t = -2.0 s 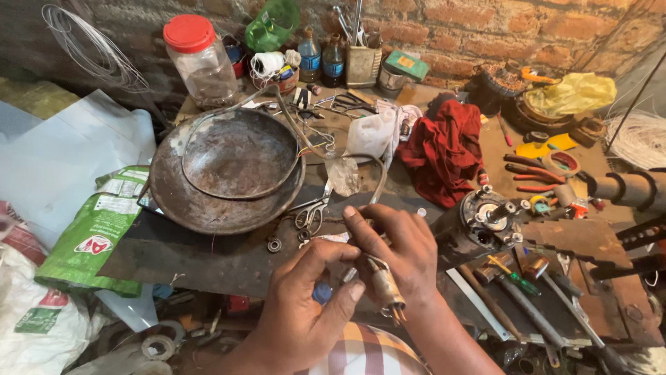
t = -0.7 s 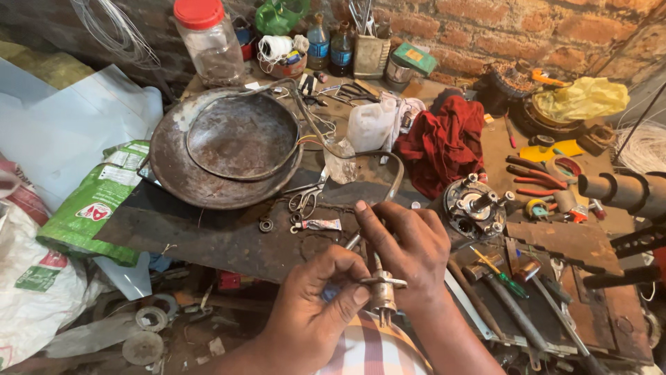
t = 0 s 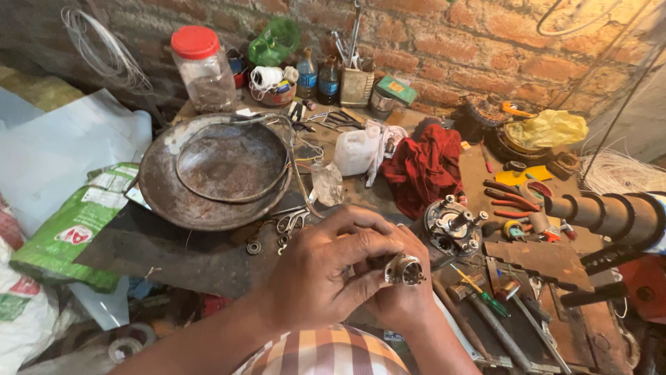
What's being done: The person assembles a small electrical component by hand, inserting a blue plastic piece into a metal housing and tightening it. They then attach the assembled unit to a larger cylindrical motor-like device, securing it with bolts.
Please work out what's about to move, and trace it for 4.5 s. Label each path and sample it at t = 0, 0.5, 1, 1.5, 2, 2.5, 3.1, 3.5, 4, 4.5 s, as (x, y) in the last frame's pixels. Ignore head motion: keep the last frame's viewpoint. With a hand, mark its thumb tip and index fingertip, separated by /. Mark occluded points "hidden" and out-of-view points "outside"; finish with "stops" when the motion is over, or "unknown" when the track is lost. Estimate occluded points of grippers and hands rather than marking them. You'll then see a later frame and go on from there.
metal flanged connector with cable: (403, 271) (385, 206) (370, 209) (360, 235) (353, 252) (348, 238) (335, 253) (361, 215) (371, 204) (388, 232)
blue plastic cylindrical plug: (332, 259) (343, 222) (333, 234) (324, 243) hidden hidden (305, 265) (300, 252) hidden hidden
left hand: (393, 276)/(400, 247) (379, 218)/(383, 205) (367, 225)/(369, 206) (356, 249)/(355, 202) (338, 270)/(355, 234) (339, 245)/(348, 228) (313, 229)/(340, 249) (329, 252)/(322, 210) (374, 239)/(387, 239) (385, 261)/(386, 261)
right hand: (353, 269)/(353, 238) (357, 261)/(360, 233) (370, 257)/(377, 231) (383, 261)/(380, 245) (373, 273)/(371, 261) (386, 258)/(373, 235) (377, 259)/(358, 239) (394, 232)/(387, 215) (390, 250)/(382, 230) (409, 239)/(414, 233)

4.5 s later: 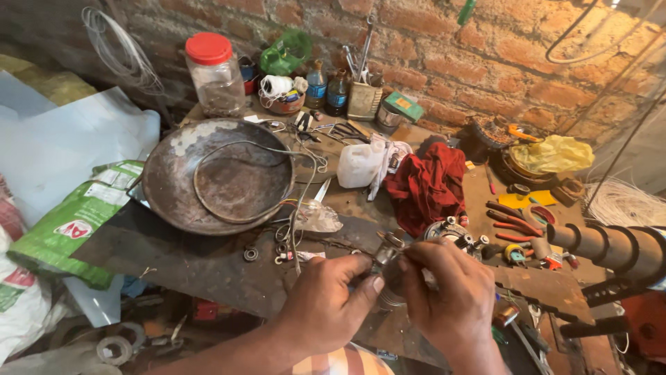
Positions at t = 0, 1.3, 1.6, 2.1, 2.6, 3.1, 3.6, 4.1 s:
metal flanged connector with cable: (386, 251) hidden hidden (491, 305) (488, 297) (481, 290) (479, 295) (458, 264)
left hand: (381, 281)/(382, 280) (488, 285)/(478, 265) (510, 298)/(498, 283) (481, 282)/(458, 277) (476, 288)/(474, 279) (444, 261)/(464, 247) (432, 257)/(450, 251) (397, 225)/(412, 220)
right hand: (407, 259)/(413, 254) (446, 312)/(467, 284) (458, 328)/(499, 309) (461, 323)/(489, 283) (501, 311)/(474, 272) (464, 324)/(466, 260) (446, 307)/(476, 259) (433, 276)/(471, 226)

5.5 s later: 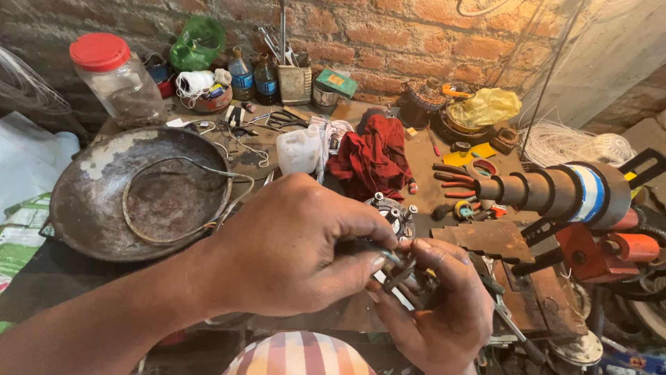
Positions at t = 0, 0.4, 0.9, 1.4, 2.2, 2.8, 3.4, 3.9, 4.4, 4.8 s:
metal flanged connector with cable: (401, 273) (425, 293) (437, 300) (433, 306) (378, 233) (363, 241) (342, 260) (336, 288) (344, 305) (341, 314)
blue plastic cylindrical plug: hidden hidden hidden hidden hidden (332, 281) (387, 300) (361, 295) (365, 309) (363, 318)
left hand: (362, 266)/(378, 252) (404, 307)/(391, 285) (402, 320)/(385, 292) (395, 315)/(386, 298) (364, 235)/(375, 258) (351, 226)/(374, 267) (305, 276)/(315, 261) (325, 298)/(329, 278) (327, 318)/(335, 292) (322, 328)/(332, 302)
right hand: (375, 291)/(423, 247) (406, 321)/(454, 271) (427, 327)/(459, 272) (427, 340)/(446, 278) (327, 342)/(331, 298) (325, 298)/(349, 269) (394, 320)/(389, 287) (370, 307)/(363, 281) (376, 322)/(373, 296) (370, 334)/(368, 306)

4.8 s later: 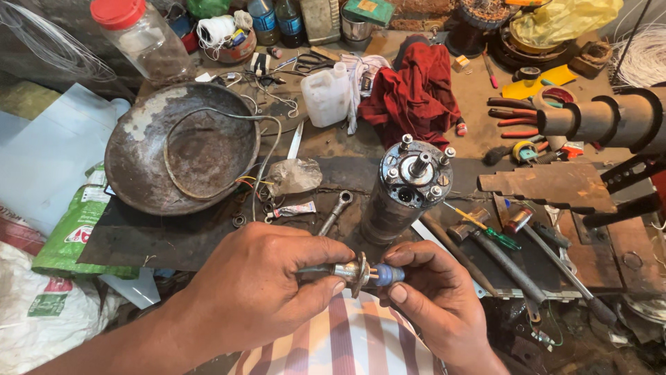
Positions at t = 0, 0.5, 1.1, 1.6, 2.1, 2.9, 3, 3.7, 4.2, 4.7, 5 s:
metal flanged connector with cable: (356, 273) (355, 275) (367, 272) (379, 262) (377, 252) (369, 261) (371, 263) (375, 279) (386, 277) (401, 269) (404, 267)
blue plastic cylindrical plug: (388, 275) (388, 277) (407, 273) (423, 263) (421, 256) (410, 264) (409, 266) (407, 282) (425, 283) (437, 276) (439, 275)
left hand: (334, 288)/(346, 260) (341, 294)/(346, 262) (349, 286)/(355, 261) (359, 277)/(356, 267) (355, 264)/(367, 245) (353, 274)/(345, 268) (355, 276)/(340, 272) (348, 294)/(351, 277) (362, 296)/(348, 273) (383, 285)/(372, 267) (392, 282)/(396, 263)
right hand: (396, 291)/(395, 262) (394, 294)/(393, 266) (413, 288)/(415, 262) (437, 273)/(433, 252) (436, 264)/(423, 244) (419, 278)/(420, 257) (414, 279)/(416, 261) (413, 291)/(407, 273) (430, 294)/(421, 267) (445, 286)/(435, 261) (449, 289)/(438, 260)

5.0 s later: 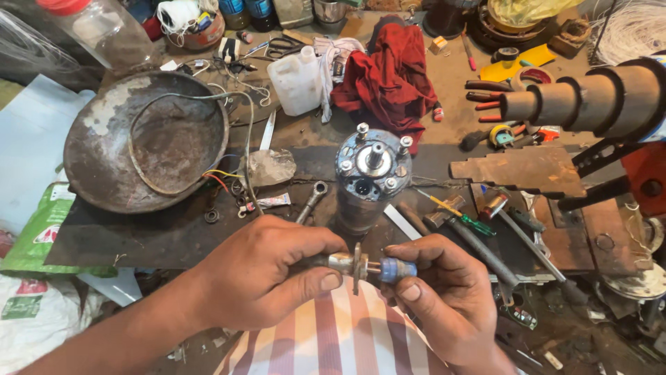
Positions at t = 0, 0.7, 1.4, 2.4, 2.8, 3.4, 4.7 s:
metal flanged connector with cable: (352, 266) (364, 254) (334, 241) (329, 238) (324, 248) (316, 255) (288, 243)
blue plastic cylindrical plug: (396, 270) (431, 249) (439, 240) (448, 249) (437, 244) (425, 232) (380, 274)
left hand: (338, 282)/(345, 261) (348, 275)/(349, 251) (317, 258)/(321, 237) (308, 248)/(324, 223) (305, 256)/(311, 229) (302, 264)/(309, 244) (272, 250)/(297, 244)
right hand: (405, 284)/(397, 254) (439, 259)/(434, 235) (449, 244)/(438, 230) (464, 254)/(453, 240) (456, 242)/(443, 232) (443, 235)/(433, 232) (386, 281)/(381, 257)

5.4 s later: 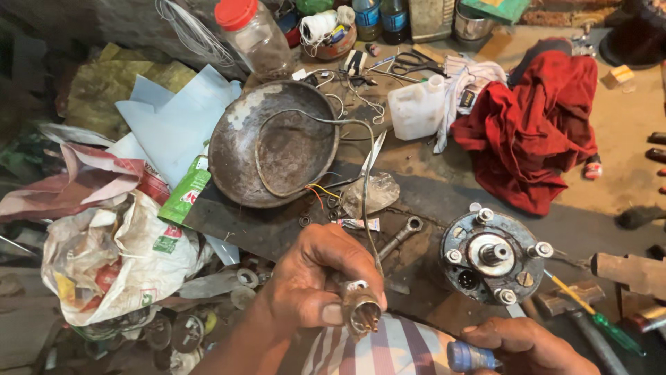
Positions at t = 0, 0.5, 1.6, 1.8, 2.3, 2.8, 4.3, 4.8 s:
metal flanged connector with cable: (360, 309) (373, 310) (394, 328) (392, 329) (393, 330) (396, 330) (318, 290) (335, 307)
blue plastic cylindrical plug: (470, 357) (482, 341) (492, 366) (491, 368) (485, 371) (484, 373) (476, 330) hidden
left hand: (333, 317)/(374, 298) (346, 318)/(379, 303) (366, 341)/(395, 322) (366, 341)/(395, 322) (366, 341)/(396, 324) (368, 341)/(397, 325) (287, 302)/(339, 293) (307, 315)/(354, 299)
right hand: (479, 360)/(478, 331) (496, 351)/(486, 315) outside/(511, 348) outside/(510, 352) outside/(499, 357) outside/(495, 358) (502, 339)/(486, 319) (493, 336)/(478, 317)

